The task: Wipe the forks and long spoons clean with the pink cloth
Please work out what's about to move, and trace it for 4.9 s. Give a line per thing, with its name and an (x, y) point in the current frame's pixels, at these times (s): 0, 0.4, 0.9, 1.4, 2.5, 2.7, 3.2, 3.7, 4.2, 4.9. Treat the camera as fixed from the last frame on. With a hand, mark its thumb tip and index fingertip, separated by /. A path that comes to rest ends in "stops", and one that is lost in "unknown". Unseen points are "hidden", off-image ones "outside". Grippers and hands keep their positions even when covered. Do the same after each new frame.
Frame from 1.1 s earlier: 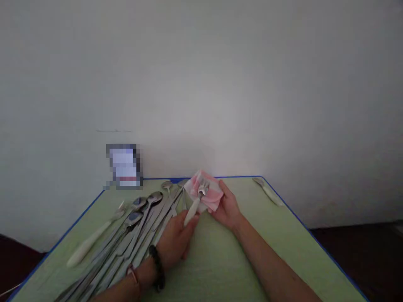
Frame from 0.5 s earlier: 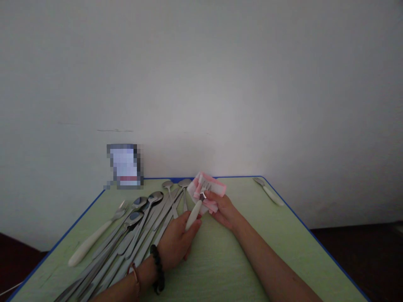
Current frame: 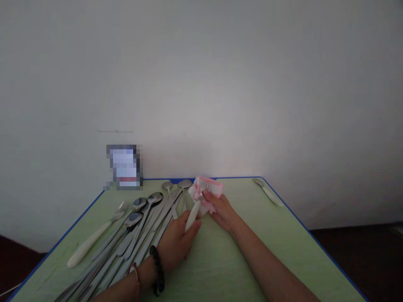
pink and white cloth: (205, 192) (204, 193) (202, 193) (200, 195) (199, 196) (201, 194) (196, 199) (199, 196) stops
left hand: (201, 220)/(201, 222) (197, 212)/(200, 220) (198, 211)/(197, 223) unknown
right hand: (204, 192)/(200, 184) (204, 193)/(198, 189) (206, 189)/(200, 190) (212, 182)/(199, 185) (200, 193)/(198, 189) (203, 190)/(202, 185) (201, 195)/(197, 199) (202, 197)/(202, 190) (209, 188)/(198, 187) (212, 185)/(199, 184)

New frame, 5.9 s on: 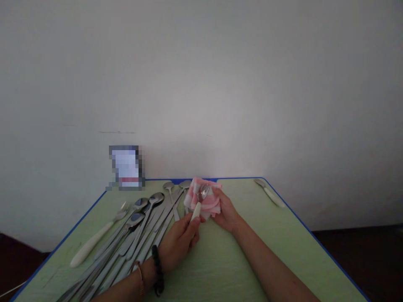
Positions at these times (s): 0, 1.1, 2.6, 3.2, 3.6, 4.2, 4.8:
right hand: (210, 186)/(200, 189) (209, 186)/(198, 189) (213, 182)/(200, 187) (226, 178)/(202, 183) (212, 183)/(198, 191) (217, 179)/(200, 187) (212, 183)/(199, 189)

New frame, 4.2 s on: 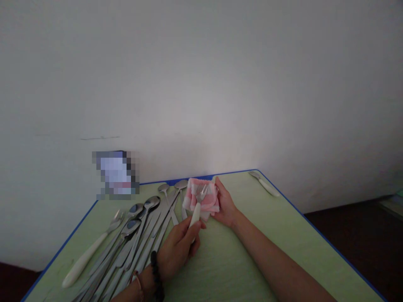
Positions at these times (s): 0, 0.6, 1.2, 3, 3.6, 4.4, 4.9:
right hand: (212, 177)/(195, 187) (207, 181)/(194, 189) (211, 178)/(195, 187) (207, 181)/(202, 178) (200, 188)/(194, 188) (202, 186)/(198, 184) (208, 181)/(205, 176)

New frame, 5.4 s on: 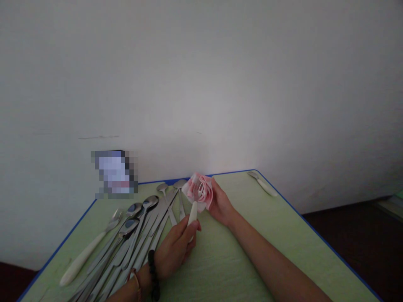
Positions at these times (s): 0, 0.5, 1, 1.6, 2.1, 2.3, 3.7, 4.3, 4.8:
pink and white cloth: (198, 191) (197, 192) (197, 192) (198, 193) (194, 196) (194, 197) (195, 199) (191, 197) (199, 200)
right hand: (209, 177)/(197, 176) (203, 191)/(199, 185) (206, 181)/(202, 181) (206, 181)/(201, 182) (201, 187)/(197, 187) (201, 186)/(195, 188) (197, 189)/(193, 189) (200, 189)/(195, 188) (200, 187)/(197, 189)

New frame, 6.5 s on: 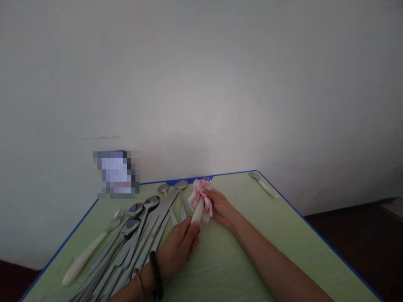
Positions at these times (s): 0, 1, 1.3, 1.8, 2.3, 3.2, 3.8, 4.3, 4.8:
left hand: (201, 219)/(198, 235) (198, 217)/(199, 231) (198, 218)/(199, 232) (198, 218)/(200, 232) (199, 221)/(201, 232) (201, 221)/(202, 234) (201, 222)/(202, 234) (197, 215)/(202, 226) (203, 221)/(200, 229)

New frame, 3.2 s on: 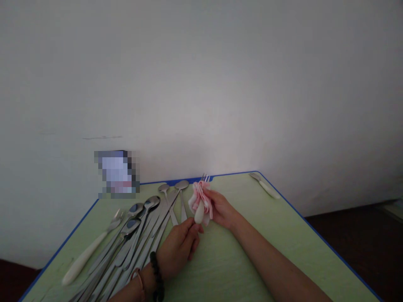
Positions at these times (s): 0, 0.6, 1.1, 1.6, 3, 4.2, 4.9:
left hand: (201, 222)/(202, 235) (201, 223)/(202, 235) (197, 215)/(202, 227) (203, 222)/(201, 230) (202, 221)/(197, 237) (198, 218)/(198, 231) (199, 219)/(199, 230)

